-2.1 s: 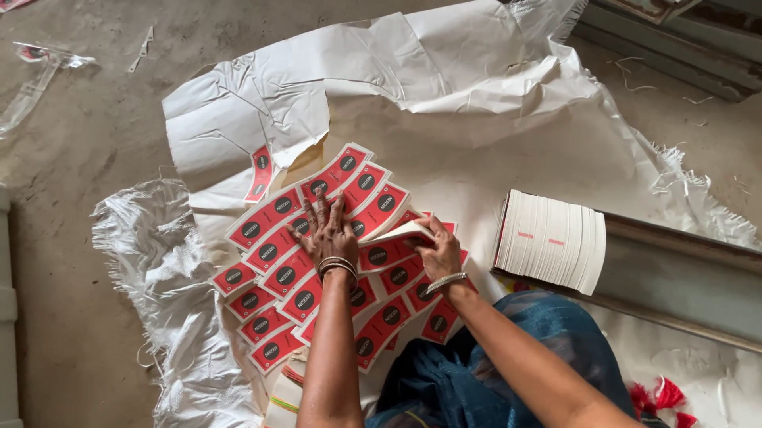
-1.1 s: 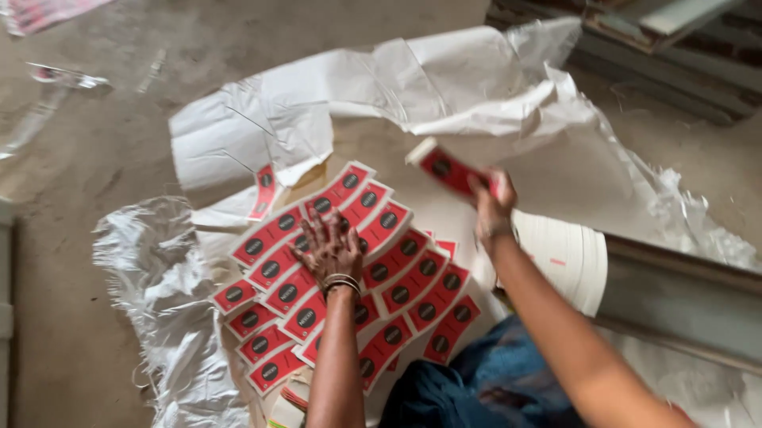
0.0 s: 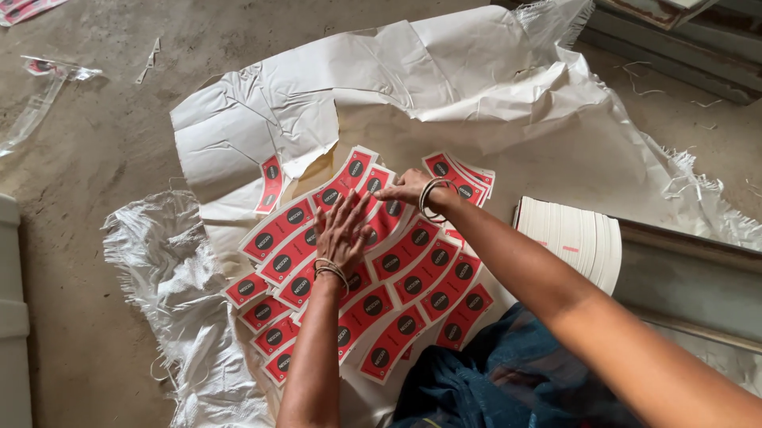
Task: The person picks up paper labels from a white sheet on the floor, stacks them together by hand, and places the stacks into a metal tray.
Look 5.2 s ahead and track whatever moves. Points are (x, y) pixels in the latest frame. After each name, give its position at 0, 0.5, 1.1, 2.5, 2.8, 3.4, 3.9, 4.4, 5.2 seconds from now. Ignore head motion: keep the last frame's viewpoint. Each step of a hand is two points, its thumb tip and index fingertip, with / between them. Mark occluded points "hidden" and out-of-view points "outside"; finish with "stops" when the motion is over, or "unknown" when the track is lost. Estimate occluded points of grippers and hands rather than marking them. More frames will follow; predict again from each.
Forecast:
stack of red paper labels: (457, 176) (457, 176) (457, 176) (465, 190) (438, 278) (318, 318) (304, 334) (309, 332) (306, 326)
thin stack of red paper labels: (386, 219) (390, 230) (470, 157) hidden hidden hidden hidden hidden hidden
left hand: (369, 225)/(364, 195) (361, 219)/(370, 202) (356, 215)/(351, 189) (366, 216)/(343, 187) (462, 310)/(415, 241) (270, 322)/(236, 310) (347, 325)/(286, 287) (355, 333)/(300, 285) (356, 330)/(302, 287)
right hand: (380, 198)/(392, 199) (395, 234)/(393, 228) (475, 166)/(480, 162) (452, 204)/(472, 175) (442, 271)/(438, 235) (377, 304)/(339, 253) (374, 299)/(337, 264) (379, 303)/(344, 263) (364, 309)/(326, 265)

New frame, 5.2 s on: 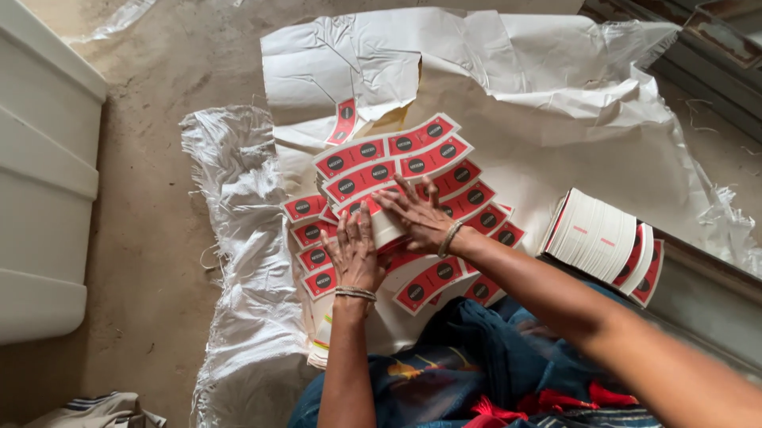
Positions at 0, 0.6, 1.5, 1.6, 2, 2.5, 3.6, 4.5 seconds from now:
stack of red paper labels: (381, 219) (451, 239) (716, 291) (718, 291) (722, 291) (722, 293) (644, 254) (633, 261)
left hand: (391, 261)/(361, 206) (434, 277)/(362, 202) (615, 300)/(628, 290) (611, 300)/(622, 297) (620, 288)/(635, 289) (612, 276)/(614, 276) (603, 273)/(619, 231) (570, 286)/(604, 236)
right hand: (401, 247)/(381, 197) (465, 261)/(468, 218) (681, 305)/(726, 308) (683, 304)/(728, 307) (688, 308)/(727, 309) (686, 313)/(728, 312) (584, 288)/(636, 274) (596, 298)/(617, 281)

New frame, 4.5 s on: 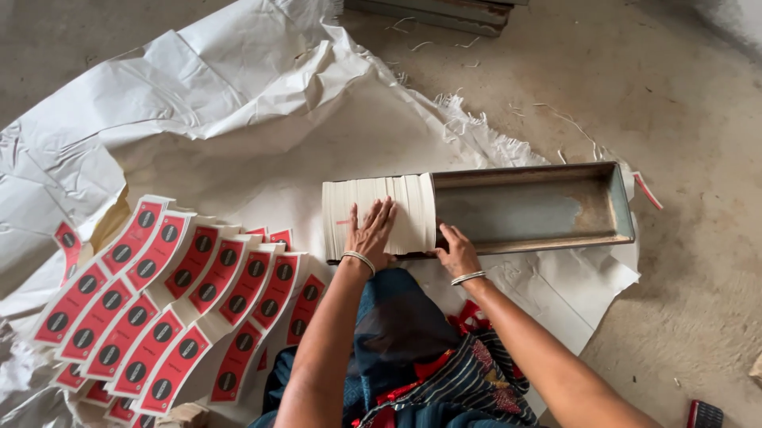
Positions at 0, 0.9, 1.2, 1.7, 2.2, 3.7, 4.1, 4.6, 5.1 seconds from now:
layered sheets of red labels: (123, 294) (123, 294) (123, 294) (150, 301) (144, 300) (119, 306) (118, 308) (111, 314) (116, 305)
stack of red paper labels: hidden hidden hidden (194, 354) (202, 343) (185, 362) (214, 346) (209, 348) (201, 347)
left hand: (394, 261)/(393, 203) (365, 288)/(361, 265) (319, 394)/(318, 379) (153, 382)/(173, 364) (198, 361)/(184, 352) (186, 333)/(174, 296) (192, 323)/(187, 292) (200, 320)/(195, 292) (201, 310)/(205, 294)
right hand: (434, 248)/(442, 222) (412, 240)/(445, 200) (387, 232)/(403, 202) (229, 311)/(240, 295) (212, 314)/(226, 305) (201, 341)/(200, 309) (227, 320)/(240, 294) (218, 321)/(235, 290) (217, 333)/(228, 296)

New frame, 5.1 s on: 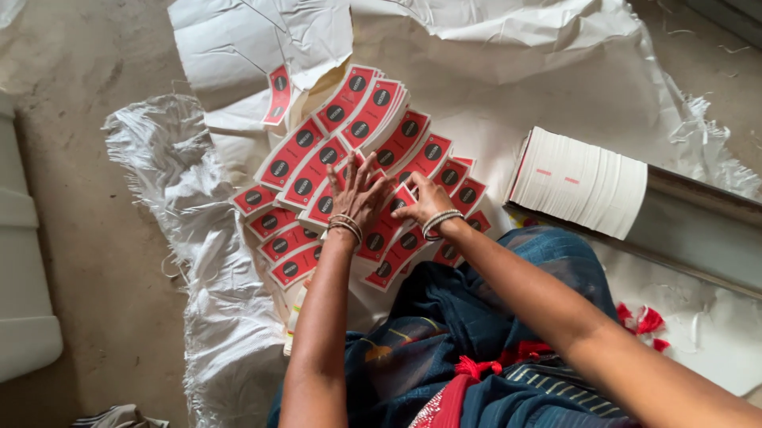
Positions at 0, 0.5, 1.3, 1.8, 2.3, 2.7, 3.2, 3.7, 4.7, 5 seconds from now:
layered sheets of red labels: (333, 155) (340, 154) (327, 166) (323, 174) (314, 164) (325, 159) (333, 167) (332, 179) (339, 179) (343, 183)
stack of red paper labels: (386, 224) (381, 231) (402, 226) (404, 247) (488, 119) (478, 106) (486, 98) stops
stack of red paper labels: hidden hidden hidden hidden hidden hidden (378, 213) (369, 230) (367, 238) (378, 248)
left hand: (388, 192)/(392, 180) (392, 200)/(396, 181) (392, 197)/(396, 173) (400, 207)/(400, 179) (388, 198)/(387, 167) (393, 194)/(388, 171) (362, 176)/(353, 141) (372, 182)/(378, 170) (379, 185)/(382, 170) (376, 190)/(391, 176)
right hand: (393, 219)/(408, 190) (396, 220)/(405, 201) (412, 228)/(420, 211) (422, 262)/(413, 252) (510, 119)/(523, 110) (506, 116)/(518, 108) (388, 190)/(399, 181) (380, 214)/(394, 192) (377, 224)/(388, 212) (392, 229)/(390, 221)

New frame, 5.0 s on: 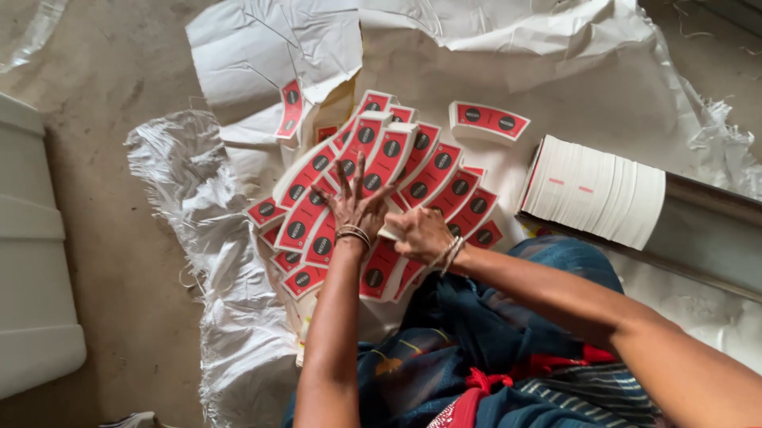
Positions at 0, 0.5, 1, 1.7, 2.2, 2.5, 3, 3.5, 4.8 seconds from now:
layered sheets of red labels: (348, 194) (321, 192) (338, 191) (335, 179) (342, 180) (354, 198) (348, 194) (344, 186) (342, 199)
stack of red paper labels: (382, 258) (405, 255) (403, 259) (478, 107) hidden hidden hidden hidden hidden
thick stack of red paper labels: hidden (371, 160) (371, 160) (371, 160) (371, 160) (386, 171) (378, 164) (379, 161) (393, 156)
left hand: (381, 200)/(395, 185) (367, 199)/(381, 177) (395, 243)/(385, 198) (388, 240)/(388, 207) (338, 179)/(331, 184) (348, 164)/(341, 178) (343, 137)/(345, 159) (362, 121)/(356, 144) (376, 158)/(348, 147)
right hand: (396, 239)/(395, 232) (420, 249)/(416, 233) (415, 261)/(414, 246) (493, 114)/(498, 110) (406, 156)/(408, 140) (392, 163)/(394, 162) (384, 168)/(389, 154) (381, 147)/(381, 128) (401, 161)/(398, 144)

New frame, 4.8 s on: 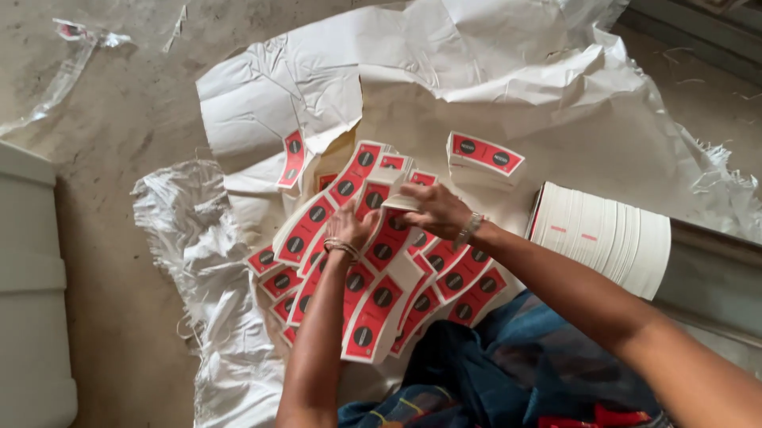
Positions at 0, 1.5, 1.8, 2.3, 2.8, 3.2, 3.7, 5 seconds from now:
layered sheets of red labels: (345, 252) (332, 243) stops
stack of red paper labels: (485, 156) (481, 162) (479, 174) (479, 166) (345, 279) (350, 264) (372, 296) (351, 302)
thick stack of red paper labels: (394, 226) (389, 309) (336, 350) (306, 323) (233, 363) (238, 355) (245, 354) (325, 335)
left hand: (379, 211)/(351, 200) (372, 307)/(372, 292) (319, 327)/(331, 316) (285, 312)/(301, 290) (225, 344)/(236, 320) (242, 330)/(244, 308) (290, 321)/(259, 303) (290, 318)/(298, 276)
right hand: (403, 220)/(400, 203) (482, 158)/(489, 144) (478, 193)/(488, 168) (478, 190)/(498, 153) (364, 267)/(347, 256) (354, 283)/(330, 264) (403, 297)/(363, 287) (389, 291)/(327, 264)

